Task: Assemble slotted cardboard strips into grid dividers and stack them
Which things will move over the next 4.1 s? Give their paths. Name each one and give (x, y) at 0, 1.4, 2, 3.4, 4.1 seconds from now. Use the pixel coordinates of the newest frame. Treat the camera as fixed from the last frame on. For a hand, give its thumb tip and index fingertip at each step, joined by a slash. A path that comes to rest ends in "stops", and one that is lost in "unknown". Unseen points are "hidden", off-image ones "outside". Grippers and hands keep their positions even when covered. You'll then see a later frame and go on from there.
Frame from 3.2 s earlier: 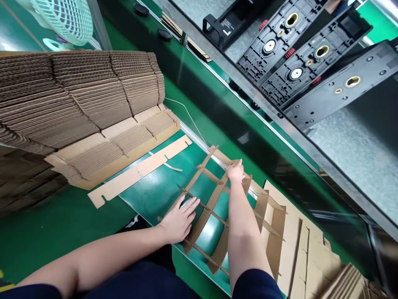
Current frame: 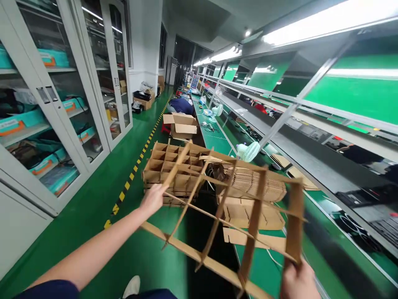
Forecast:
assembled cardboard grid divider: (221, 214) (175, 157) (176, 150) (197, 147) hidden
short slotted cardboard strip: hidden (222, 156) (226, 157) (224, 154) (256, 228)
left hand: (159, 195)/(169, 187) (146, 154)/(149, 153) (148, 155)/(150, 153) (193, 159)/(197, 153) (276, 230)/(275, 225)

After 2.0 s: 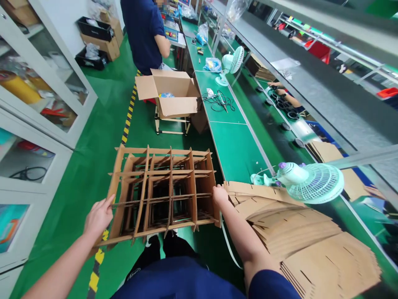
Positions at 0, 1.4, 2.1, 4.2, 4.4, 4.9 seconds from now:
assembled cardboard grid divider: (163, 191) (210, 211) hidden hidden hidden hidden
short slotted cardboard strip: (261, 193) (276, 227) outside outside outside outside
left hand: (108, 207)/(115, 195) (202, 248)/(212, 229) outside outside outside outside
right hand: (217, 193)/(213, 191) (290, 247)/(290, 229) outside unknown

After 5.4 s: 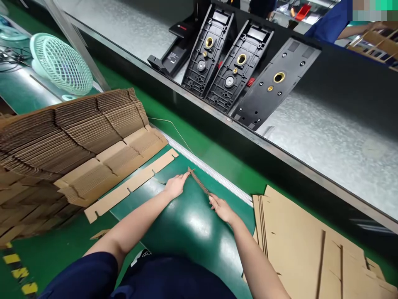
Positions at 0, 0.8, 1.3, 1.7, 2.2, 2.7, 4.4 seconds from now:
short slotted cardboard strip: (177, 183) (182, 167) (180, 166) (180, 167) (172, 176) (171, 175) (161, 181)
long slotted cardboard strip: (211, 198) (222, 198) (225, 200) (231, 197) (236, 202) stops
long slotted cardboard strip: hidden hidden (275, 262) (242, 234) (202, 200) (200, 196) (225, 223)
left hand: (180, 185)/(189, 172) (185, 166)/(196, 152) (187, 166)/(193, 152) (188, 166)/(190, 149) (176, 173)/(177, 170) (174, 175)/(179, 166) (143, 202)/(148, 185)
right hand: (209, 197)/(206, 194) (245, 196)/(246, 192) (272, 244)/(284, 240) unknown

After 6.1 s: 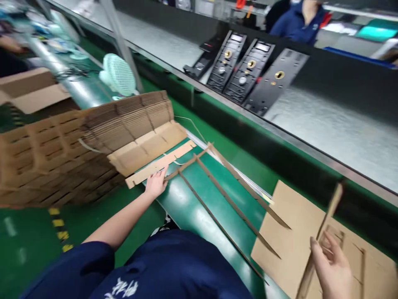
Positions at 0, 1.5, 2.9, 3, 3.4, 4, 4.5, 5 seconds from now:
short slotted cardboard strip: (183, 167) (182, 165) (187, 133) (194, 141) (193, 162) (186, 168) stops
long slotted cardboard strip: (250, 189) (250, 189) (237, 173) (247, 182) (245, 181) (251, 182) stops
long slotted cardboard strip: (235, 206) (235, 206) (223, 184) (231, 187) (237, 201) (234, 200) (238, 192) (238, 192)
long slotted cardboard strip: (221, 226) (221, 226) (214, 193) (220, 197) (228, 203) (228, 203) (225, 209) (225, 216)
long slotted cardboard strip: hidden hidden (208, 201) (210, 208) (195, 229) stops
left hand: (165, 182)/(166, 167) (149, 188)/(156, 177) (146, 168)/(128, 156) (158, 165)/(153, 151) (181, 179)/(178, 170) (167, 188)/(172, 176) (168, 189)/(172, 177) (162, 176)/(161, 166)

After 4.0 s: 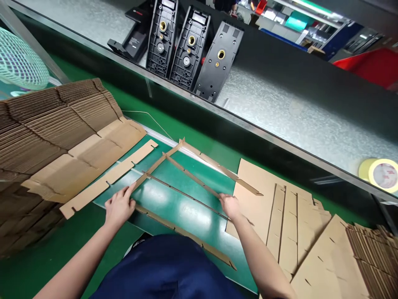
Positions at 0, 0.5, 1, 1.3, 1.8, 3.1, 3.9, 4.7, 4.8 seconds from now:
long slotted cardboard strip: (221, 169) (221, 169) (221, 169) (221, 169) (221, 169) (221, 169) (221, 169) (216, 165) (213, 163)
long slotted cardboard strip: (193, 198) (196, 202) (198, 208) (189, 205) (190, 205) (196, 206) (203, 209) (212, 205) (212, 205)
short slotted cardboard strip: (112, 176) (112, 176) (112, 176) (108, 172) (176, 205) (252, 229) (249, 226) stops
left hand: (131, 197)/(135, 182) (132, 198)/(135, 183) (120, 186)/(117, 175) (109, 179)/(104, 168) (170, 211)/(183, 212) (231, 252)/(236, 249) (241, 224)/(244, 222) (250, 197)/(254, 193) (248, 191)/(257, 186)
right hand: (222, 197)/(220, 195) (213, 209)/(212, 208) (209, 209)/(211, 207) (193, 209)/(193, 205) (219, 253)/(220, 250) (241, 254)/(240, 253) (251, 223)/(255, 220) (248, 223)/(251, 219) (249, 223)/(251, 219)

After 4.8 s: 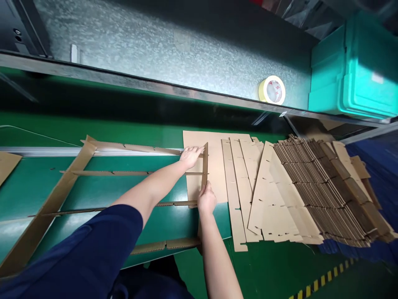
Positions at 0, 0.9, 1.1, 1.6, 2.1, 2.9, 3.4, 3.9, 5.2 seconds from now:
long slotted cardboard strip: (146, 149) (144, 148) (145, 148) (144, 149) (141, 150) (142, 149) (167, 147) stops
short slotted cardboard strip: (203, 191) (204, 194) (205, 192) (204, 193) (204, 192) (205, 192) (204, 193) (165, 201) (165, 201)
short slotted cardboard strip: hidden hidden hidden hidden hidden hidden hidden outside (181, 189)
left hand: (196, 158)/(203, 149) (194, 153)/(208, 145) (194, 153)/(208, 146) (194, 153)/(209, 146) (194, 154)/(206, 146) (195, 154)/(205, 147) (40, 188)/(39, 178) outside (133, 238)/(136, 215)
right hand: (205, 187)/(207, 182) (205, 186)/(206, 182) (205, 184)/(206, 182) (205, 183)/(206, 181) (204, 185)/(206, 181) (205, 186)/(206, 180) (204, 190)/(208, 182) (166, 201)/(168, 185) (176, 211)/(180, 215)

